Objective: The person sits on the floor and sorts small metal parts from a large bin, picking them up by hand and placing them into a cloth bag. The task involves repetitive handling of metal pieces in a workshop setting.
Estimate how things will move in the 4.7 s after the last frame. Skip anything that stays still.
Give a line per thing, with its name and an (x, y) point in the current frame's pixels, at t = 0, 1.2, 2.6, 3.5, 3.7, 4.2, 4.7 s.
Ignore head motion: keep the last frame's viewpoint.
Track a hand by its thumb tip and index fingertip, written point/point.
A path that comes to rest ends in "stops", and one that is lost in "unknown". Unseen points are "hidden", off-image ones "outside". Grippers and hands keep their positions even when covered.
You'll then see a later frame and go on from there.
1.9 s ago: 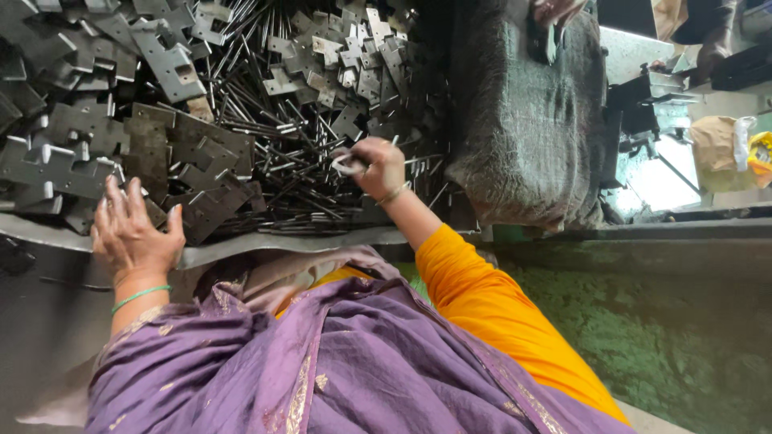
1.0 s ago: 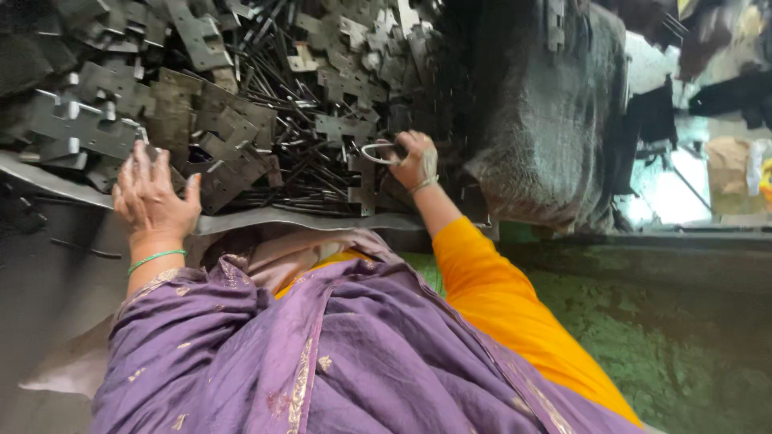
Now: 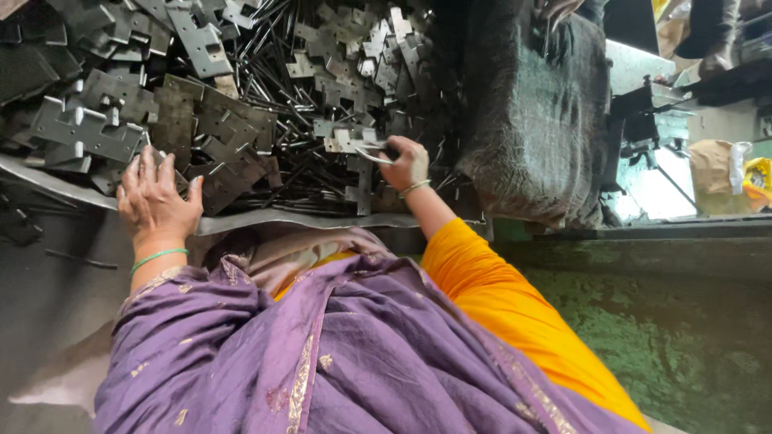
long U-shaped metal tongs: (381, 152) (14, 86) (22, 118) stops
large metal hinge leaf: hidden hidden hidden (232, 150) (258, 145) (214, 179) (426, 115)
notched metal hinge plate: hidden hidden hidden (338, 141) (357, 155) (346, 145) (437, 114)
left hand: (200, 181)/(171, 160) (243, 201)/(218, 172) (222, 161)/(227, 142) (258, 143)/(243, 135) (264, 151)/(257, 139) (209, 148)/(230, 150) (279, 169)/(250, 135)
right hand: (380, 154)/(387, 148) outside (387, 182)/(372, 158) (343, 145)/(349, 136) (369, 156)/(371, 144) (352, 157)/(352, 115) (451, 138)/(450, 115)

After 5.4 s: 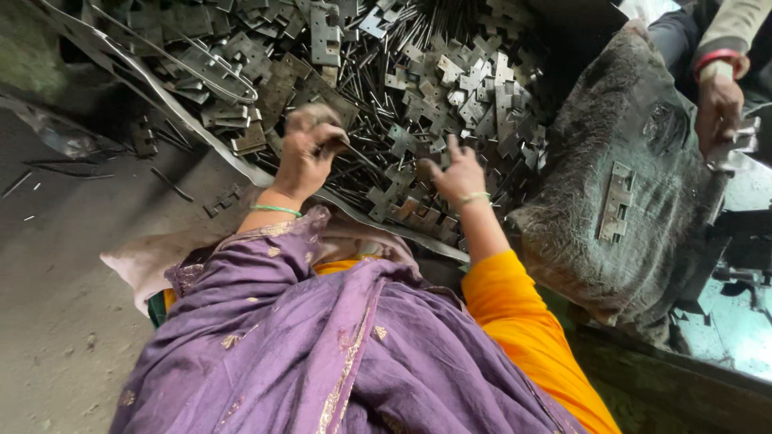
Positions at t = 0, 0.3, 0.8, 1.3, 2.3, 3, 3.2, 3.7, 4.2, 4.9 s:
large metal hinge leaf: (338, 140) (282, 123) (348, 132) (297, 142) (607, 165) (618, 178) (610, 191) (610, 191) (610, 191) hidden
notched metal hinge plate: hidden (422, 156) (440, 183) (453, 182) (616, 168) (622, 180) (619, 194) (619, 194) (619, 194) hidden
large metal hinge leaf: hidden hidden (293, 133) (298, 131) (309, 125) (264, 123) (250, 111) (334, 168) (273, 130) (401, 175)
notched metal hinge plate: hidden hidden hidden hidden hidden hidden hidden (448, 197) (484, 179) (416, 180)
left hand: (339, 139)/(341, 133) (267, 89)/(275, 69) (361, 127)/(361, 126) (313, 150)/(312, 130) (293, 156)/(297, 135) (222, 111)/(234, 102) (235, 83)/(240, 72) (340, 184)/(329, 175) (303, 128)/(299, 127) (401, 173)/(389, 160)
right hand: (428, 164)/(455, 136) (409, 169)/(432, 150) (465, 174)/(462, 157) (462, 176)/(467, 151) (602, 187)/(632, 160) (607, 203)/(627, 170) (508, 186)/(513, 172) (448, 209)/(453, 189) (501, 179)/(500, 168) (422, 197)/(425, 169)

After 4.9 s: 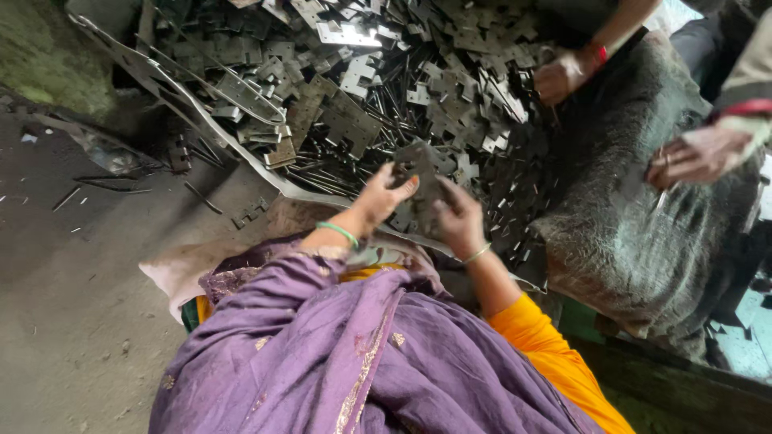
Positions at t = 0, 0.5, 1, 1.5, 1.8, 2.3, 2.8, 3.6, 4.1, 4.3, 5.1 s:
large metal hinge leaf: (413, 183) (636, 186) (622, 208) stops
notched metal hinge plate: (427, 188) (641, 189) (632, 212) stops
large metal hinge leaf: (352, 124) (352, 124) (357, 138) (358, 138) (369, 177) (378, 191) (429, 202) (676, 213) (642, 219) stops
rusty notched hinge plate: (437, 222) (437, 222) (410, 208) (407, 207) (447, 206) (459, 188) (441, 201) (680, 218) (652, 222) stops
large metal hinge leaf: hidden hidden hidden hidden hidden hidden hidden (354, 123) (299, 120) (346, 160) (387, 198)
notched metal hinge plate: hidden hidden hidden hidden hidden hidden hidden hidden (433, 212) (427, 207) (461, 211)
left hand: (413, 181)/(401, 170) (356, 159)/(346, 142) (343, 129)/(345, 123) (373, 150)/(374, 131) (385, 178)/(386, 173) (382, 173)/(395, 165) (403, 168)/(384, 149) (339, 126)/(341, 127) (262, 97)/(276, 86) (337, 125)/(353, 128) (396, 203)/(400, 201)
right hand: (434, 205)/(437, 177) (627, 220)/(653, 192) (412, 230)/(388, 207) (417, 231)/(399, 211) (473, 196)/(475, 185) (461, 193)/(471, 159) (450, 210)/(448, 182) (664, 237)/(671, 215) (448, 213)/(439, 181) (433, 215)/(431, 190) (477, 215)/(472, 191)

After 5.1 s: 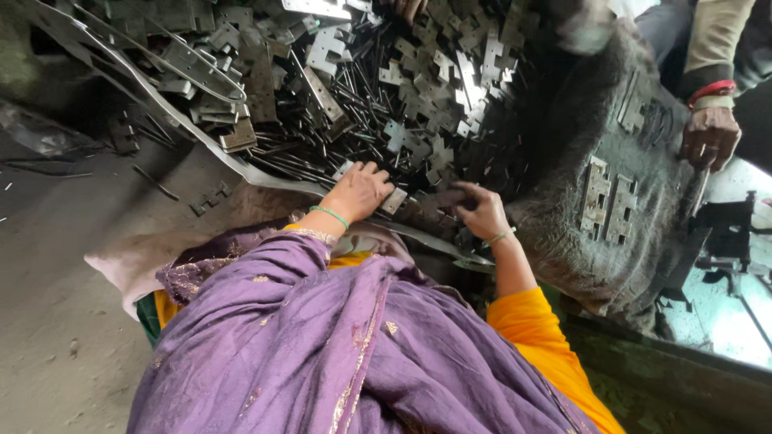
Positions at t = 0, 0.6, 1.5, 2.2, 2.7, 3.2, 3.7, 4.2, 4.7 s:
large metal hinge leaf: (369, 187) (370, 187) (600, 194) (600, 205) stops
notched metal hinge plate: (444, 201) (404, 167) (606, 197) (610, 209) stops
large metal hinge leaf: (323, 99) (323, 99) (324, 105) (310, 92) (268, 115) (346, 133) (293, 141) (357, 178) (527, 177)
notched metal hinge plate: hidden hidden hidden hidden (428, 196) (451, 172) (443, 188) (364, 181) (531, 182)
left hand: (378, 191)/(381, 190) (356, 155)/(377, 154) (318, 118)/(306, 101) (297, 112)/(290, 91) (252, 72)/(269, 65) (344, 131)/(344, 131) (298, 115)/(305, 117) (347, 157)/(377, 169) (371, 183)/(361, 142)
right hand: (459, 206)/(455, 181) (418, 195)/(420, 164) (575, 207)/(586, 180) (437, 189)/(432, 160) (430, 196)/(430, 187) (473, 176)/(482, 167) (445, 178)/(444, 159) (373, 205)/(360, 164) (523, 204)/(525, 174)

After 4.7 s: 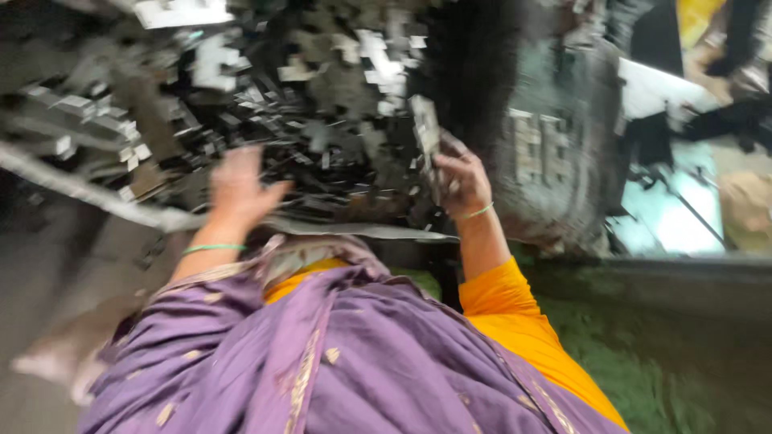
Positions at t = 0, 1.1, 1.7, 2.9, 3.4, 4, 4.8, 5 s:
large metal hinge leaf: (425, 139) (531, 160) (531, 160) (531, 160) (531, 160) (531, 160) hidden hidden
notched metal hinge plate: (431, 142) (540, 159) (540, 159) (540, 159) (540, 159) (540, 159) hidden hidden
large metal hinge leaf: hidden (256, 149) (213, 179) (207, 119) (224, 155) (196, 179) (193, 189) (195, 188)
tarnished notched hinge plate: hidden hidden hidden (352, 201) (361, 170) (345, 163) stops
left hand: (286, 186)/(259, 148) (232, 171)/(222, 152) (229, 181)/(229, 174) (239, 121)/(254, 118) (180, 119)/(238, 112) (149, 154)/(203, 166) (150, 174)/(203, 189) (149, 177)/(204, 190)
right hand: (438, 163)/(433, 133) (357, 177)/(359, 148) (375, 140)/(382, 135) (372, 209)/(360, 190) (378, 187)/(369, 149) (348, 187)/(334, 166) stops

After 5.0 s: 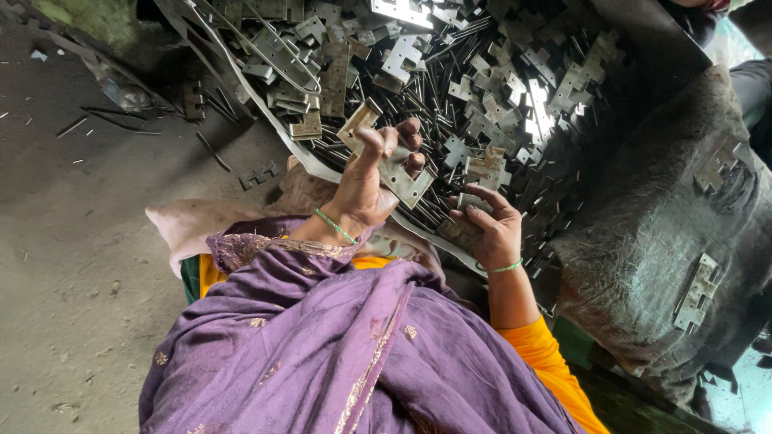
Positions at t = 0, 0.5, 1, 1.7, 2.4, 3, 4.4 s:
large metal hinge leaf: (387, 153) (387, 156) (383, 154) (336, 146) (398, 167) (425, 172) (668, 249)
tarnished notched hinge plate: (479, 187) (479, 187) (482, 186) (450, 84) hidden hidden hidden
notched metal hinge plate: hidden hidden hidden hidden (408, 95) (434, 170) (678, 254)
left hand: (358, 129)/(381, 157) (353, 135)/(380, 159) (362, 134)/(383, 151) (318, 118)/(344, 117) (423, 168)/(426, 142) (447, 173)/(450, 170) (376, 142)/(376, 135)
right hand: (470, 207)/(468, 186) (470, 208)/(468, 188) (473, 206)/(494, 168) (450, 106)/(454, 91) (423, 116)/(418, 99) (440, 204)/(433, 183) (495, 163)/(502, 155)

